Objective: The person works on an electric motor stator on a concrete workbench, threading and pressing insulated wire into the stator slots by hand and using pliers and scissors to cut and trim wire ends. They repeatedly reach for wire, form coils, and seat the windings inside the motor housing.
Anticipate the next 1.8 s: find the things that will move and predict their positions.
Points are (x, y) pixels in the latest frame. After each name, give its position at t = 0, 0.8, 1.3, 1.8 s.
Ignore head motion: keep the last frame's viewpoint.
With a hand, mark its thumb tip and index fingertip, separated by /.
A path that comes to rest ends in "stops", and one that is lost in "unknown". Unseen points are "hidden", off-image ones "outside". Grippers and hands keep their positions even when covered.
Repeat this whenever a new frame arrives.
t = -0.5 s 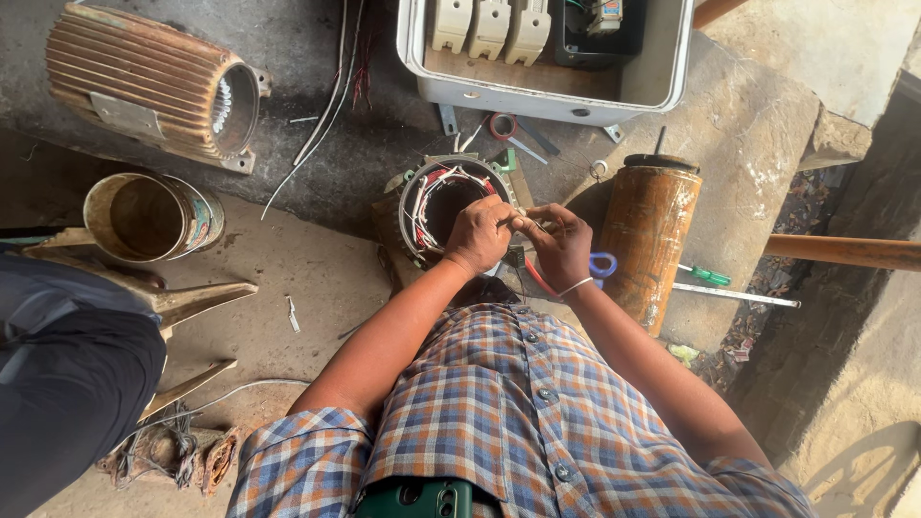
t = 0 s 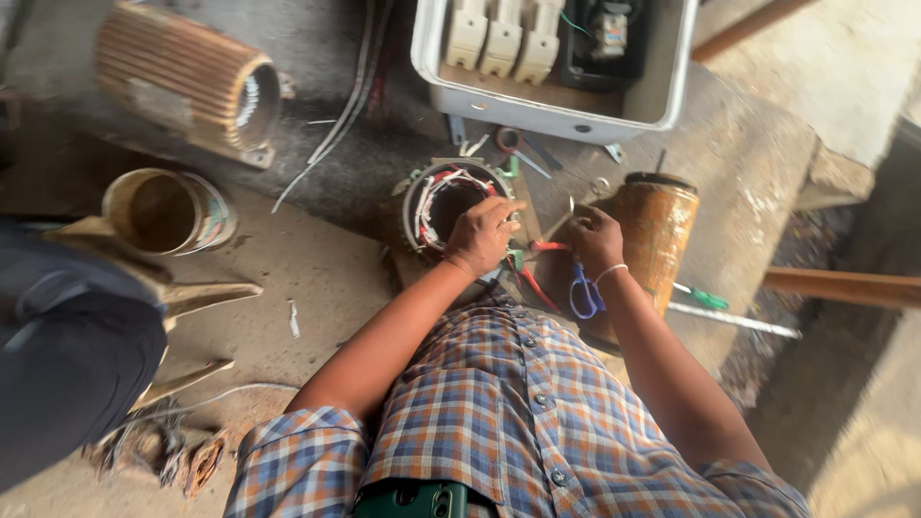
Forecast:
blue-handled scissors: (580, 266) (563, 228) stops
motor stator with red and white windings: (456, 210) (459, 205) (495, 221) (500, 232)
left hand: (517, 221)/(523, 203) (453, 228)/(455, 219) (519, 260)/(524, 254) (535, 268)/(537, 264)
right hand: (567, 217)/(569, 199) (521, 236)/(506, 214) (550, 257)/(546, 254) (548, 278)/(545, 270)

